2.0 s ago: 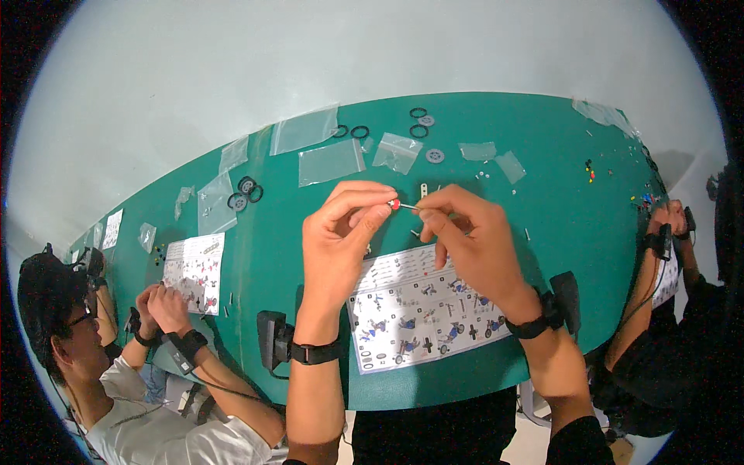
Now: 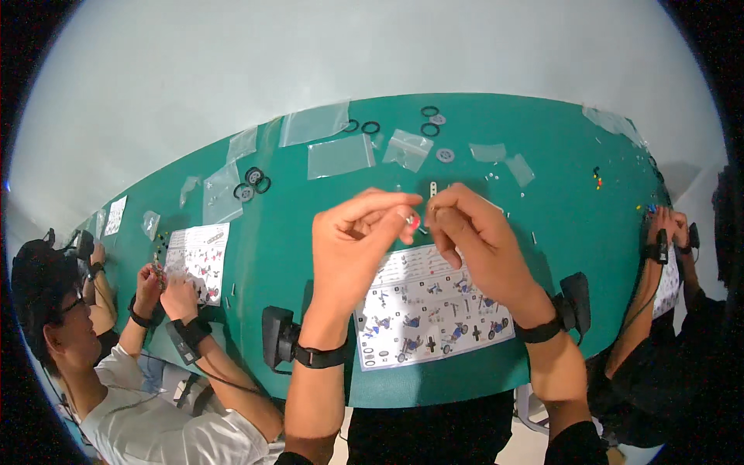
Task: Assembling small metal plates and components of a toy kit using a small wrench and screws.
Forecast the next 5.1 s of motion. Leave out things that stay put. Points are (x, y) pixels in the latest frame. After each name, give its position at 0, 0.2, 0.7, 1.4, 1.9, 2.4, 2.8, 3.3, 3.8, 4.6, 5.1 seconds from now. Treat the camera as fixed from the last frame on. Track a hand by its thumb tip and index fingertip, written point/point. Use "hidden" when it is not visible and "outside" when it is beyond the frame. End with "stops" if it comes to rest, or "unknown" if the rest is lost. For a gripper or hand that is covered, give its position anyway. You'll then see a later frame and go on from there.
small red and metal toy assembly: (413, 221) (428, 221) (436, 215) (428, 221) (413, 205) (418, 213) (421, 214) (430, 216) (430, 203) (424, 213) (410, 202)
small thin metal screwdriver: (428, 230) (441, 242) (472, 268) (465, 273) (449, 207) (433, 210) hidden hidden hidden hidden (440, 201)
left hand: (412, 220)/(421, 208) (419, 213)/(425, 199) (427, 218)/(426, 203) (419, 221)/(418, 216) (408, 205)/(414, 196) (408, 210)/(415, 207) (412, 211)/(412, 204) (415, 222)/(418, 217) (418, 215)/(419, 200) (417, 214)/(418, 201) (399, 199)/(406, 194)
right hand: (441, 215)/(432, 228) (433, 224)/(437, 211) (440, 227)/(440, 203) (437, 227)/(432, 211) (457, 207)/(449, 193) (444, 210)/(444, 204) (437, 215)/(433, 207) (432, 225)/(429, 207) (441, 212)/(438, 198) (437, 223)/(435, 204) (449, 207)/(438, 205)

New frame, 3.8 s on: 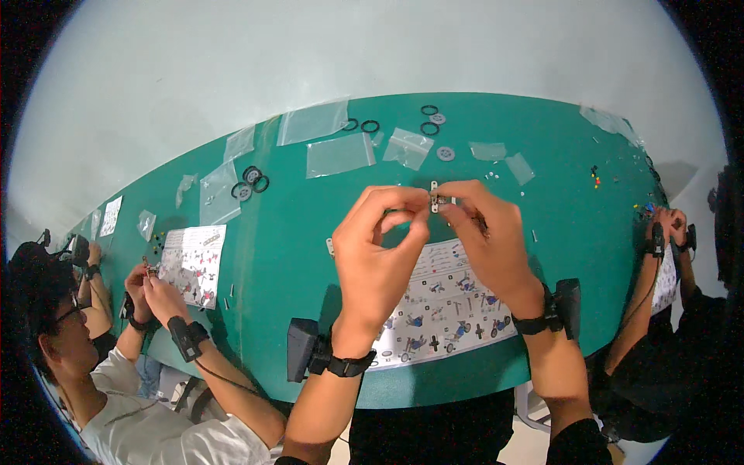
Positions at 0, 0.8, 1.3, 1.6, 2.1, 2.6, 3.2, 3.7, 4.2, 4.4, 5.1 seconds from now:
small red and metal toy assembly: (435, 202) (428, 212) (413, 202) (411, 200) (411, 200) (420, 199) (428, 207) (431, 214) (432, 212) (435, 212) (397, 210)
small thin metal screwdriver: hidden hidden (444, 200) (432, 203) (430, 204) (438, 200) (446, 208) (445, 214) (447, 214) (451, 215) (517, 216)
left hand: (422, 215)/(424, 199) (421, 214)/(422, 200) (402, 198)/(409, 193) (403, 200)/(415, 192) (403, 199)/(412, 195) (411, 199)/(417, 192) (418, 211)/(424, 203) (423, 218)/(427, 213) (428, 223)/(429, 212) (425, 220)/(424, 211) (403, 213)/(395, 216)
right hand: (445, 212)/(442, 197) (441, 222)/(439, 203) (452, 206)/(441, 205) (444, 211)/(442, 203) (446, 211)/(442, 201) (457, 208)/(451, 193) (458, 212)/(457, 204) (459, 213)/(456, 209) (457, 210)/(452, 221) (456, 212)/(447, 231) (527, 212)/(528, 207)

